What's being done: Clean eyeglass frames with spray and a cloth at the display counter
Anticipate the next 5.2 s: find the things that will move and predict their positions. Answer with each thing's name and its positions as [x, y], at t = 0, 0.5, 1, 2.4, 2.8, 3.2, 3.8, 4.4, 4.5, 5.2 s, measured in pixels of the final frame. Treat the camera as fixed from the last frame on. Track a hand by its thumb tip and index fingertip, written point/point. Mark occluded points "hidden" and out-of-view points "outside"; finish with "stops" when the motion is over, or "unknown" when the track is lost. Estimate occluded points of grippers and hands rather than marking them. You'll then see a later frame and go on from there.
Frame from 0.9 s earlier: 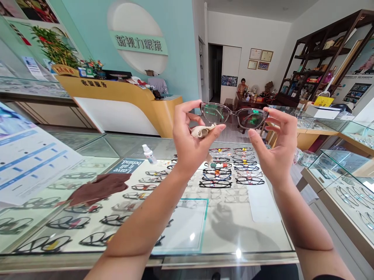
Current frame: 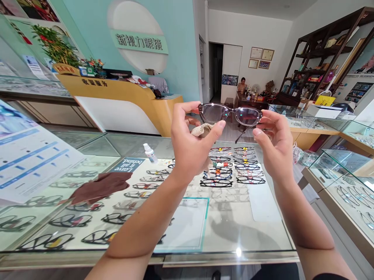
thin brown-rimmed eyeglasses: [231, 114] [232, 111] [234, 111] [241, 117] [240, 118] [240, 118] [233, 120] [235, 136] [234, 138] [243, 139]
beige cleaning cloth: [202, 132] [200, 134] [200, 134] [207, 137] [207, 136] [209, 137] [208, 145] [215, 166] [215, 167] [201, 145]
left hand: [222, 123]/[201, 106] [221, 121]/[204, 100] [226, 128]/[196, 98] [233, 130]/[209, 100] [232, 132]/[208, 99] [233, 133]/[208, 103] [227, 125]/[206, 109] [235, 132]/[241, 137] [239, 130]/[242, 137] [217, 120]/[214, 118]
right hand: [254, 131]/[259, 112] [256, 136]/[262, 107] [263, 130]/[265, 106] [279, 121]/[273, 114] [277, 122]/[274, 117] [274, 120]/[271, 117] [268, 121]/[258, 118] [235, 147]/[232, 132] [234, 148]/[233, 133] [244, 149]/[249, 143]

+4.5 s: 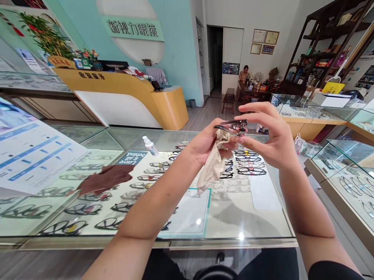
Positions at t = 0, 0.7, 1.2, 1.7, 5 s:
thin brown-rimmed eyeglasses: [233, 128] [243, 128] [254, 175] [254, 177] [253, 178]
beige cleaning cloth: [214, 159] [199, 136] [202, 149] [202, 152] [194, 123]
left hand: [238, 119]/[242, 128] [215, 109]/[212, 107] [222, 154]/[209, 154] [221, 155]/[208, 157] [224, 113]/[213, 121]
right hand: [232, 138]/[232, 123] [243, 139]/[249, 133] [255, 183]/[255, 178] [254, 183]/[254, 177] unknown

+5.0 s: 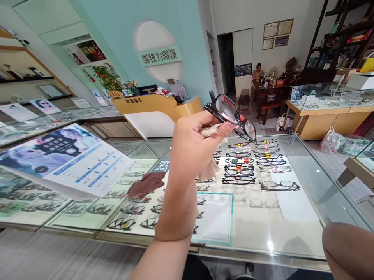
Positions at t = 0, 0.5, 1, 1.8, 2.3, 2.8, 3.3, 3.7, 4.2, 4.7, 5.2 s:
black eyeglasses with red tag: [234, 117] [235, 114] [227, 103] [257, 111] [250, 120] [253, 127] [266, 112] [286, 92] [300, 84] [298, 85] [278, 97]
beige cleaning cloth: [211, 132] [211, 132] [206, 127] [224, 147] [220, 153] [212, 118] [245, 141] [241, 135] [205, 149] [175, 160] [179, 163]
left hand: [240, 119]/[230, 128] [241, 116]/[230, 124] [229, 106]/[226, 105] [246, 111]/[246, 110] [248, 120]/[243, 119] [217, 110]/[225, 104] [251, 132]/[261, 127] [256, 127]/[254, 127] [202, 102]/[217, 112] [176, 144]/[167, 144] [178, 150]/[176, 150]

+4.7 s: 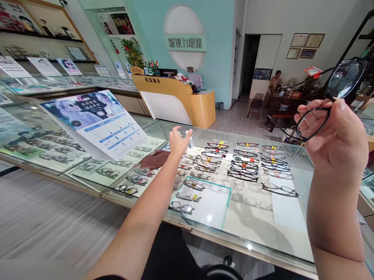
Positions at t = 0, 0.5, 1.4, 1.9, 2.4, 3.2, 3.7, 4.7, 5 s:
black eyeglasses with red tag: [327, 103] [306, 109] [229, 172] [236, 164] [237, 158] [233, 157] [240, 153] [245, 152] [248, 151]
beige cleaning cloth: [185, 145] [188, 149] [204, 161] [206, 164] hidden hidden hidden [185, 153] [184, 153]
small white spray bottle: [189, 141] [184, 137] [195, 142] [201, 148] [221, 159] [219, 156] [223, 163] [185, 138] [183, 139]
left hand: [190, 131]/[181, 129] [190, 137]/[187, 136] [194, 123]/[207, 146] [202, 132]/[209, 156] [231, 162]/[216, 159] [231, 156]/[217, 160] [235, 164]/[219, 164] [190, 139]/[188, 141] [188, 140]/[186, 142]
right hand: [333, 103]/[324, 106] [313, 110]/[309, 115] [223, 180]/[220, 179] [226, 174]/[226, 174] [234, 165]/[231, 166] [232, 165]/[229, 169] [238, 153]/[239, 159] [246, 148]/[251, 157] [252, 146]/[253, 157]

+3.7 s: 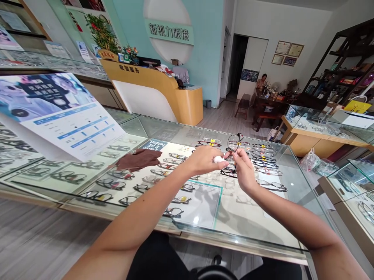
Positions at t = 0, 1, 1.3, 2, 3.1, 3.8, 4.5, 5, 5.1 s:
black eyeglasses with red tag: [234, 151] [244, 149] [247, 148] [251, 144] [265, 138] [271, 135] [262, 141] [257, 145] [256, 145]
beige cleaning cloth: hidden [172, 152] [170, 151] hidden [250, 160] [248, 146] [247, 148] [246, 151] [246, 151]
small white spray bottle: [219, 160] [174, 134] [171, 135] [174, 136] stops
left hand: [229, 162]/[212, 162] [178, 136]/[175, 138] [176, 137]/[173, 139] unknown
right hand: [233, 151]/[233, 157] [246, 144]/[248, 154] [251, 143]/[251, 154] [256, 138]/[253, 147] [268, 132]/[264, 141] [275, 129]/[273, 139] [265, 137]/[263, 146] [254, 141]/[255, 150] [253, 141]/[255, 151]

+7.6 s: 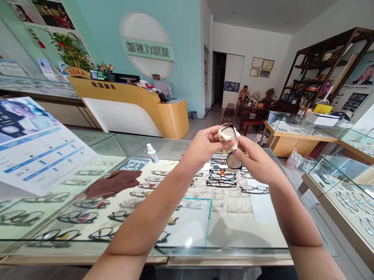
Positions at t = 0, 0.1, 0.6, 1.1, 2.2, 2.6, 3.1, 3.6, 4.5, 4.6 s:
black eyeglasses with red tag: [232, 148] [230, 147] [224, 144] [227, 146] [239, 135] [244, 128] [236, 132] [241, 133] [246, 133] [247, 133]
beige cleaning cloth: [228, 138] [228, 137] [223, 133] [223, 139] [225, 130] [228, 138] [233, 145] [229, 144] [237, 146] [238, 146]
left hand: [242, 145]/[230, 138] [242, 140]/[230, 136] [233, 127]/[225, 131] [239, 145]/[222, 137] [224, 125]/[227, 126] [235, 138]/[235, 136] [245, 142]/[236, 148] [251, 147]/[241, 144] [254, 151]/[245, 148] [254, 148]/[247, 146]
right hand: [232, 148]/[235, 155] [231, 148]/[231, 153] [221, 142]/[223, 150] [227, 145]/[220, 150] [240, 131]/[239, 138] [246, 123]/[241, 129] [238, 128]/[236, 134] [229, 135]/[226, 131] [248, 129]/[227, 134] [249, 130]/[228, 134]

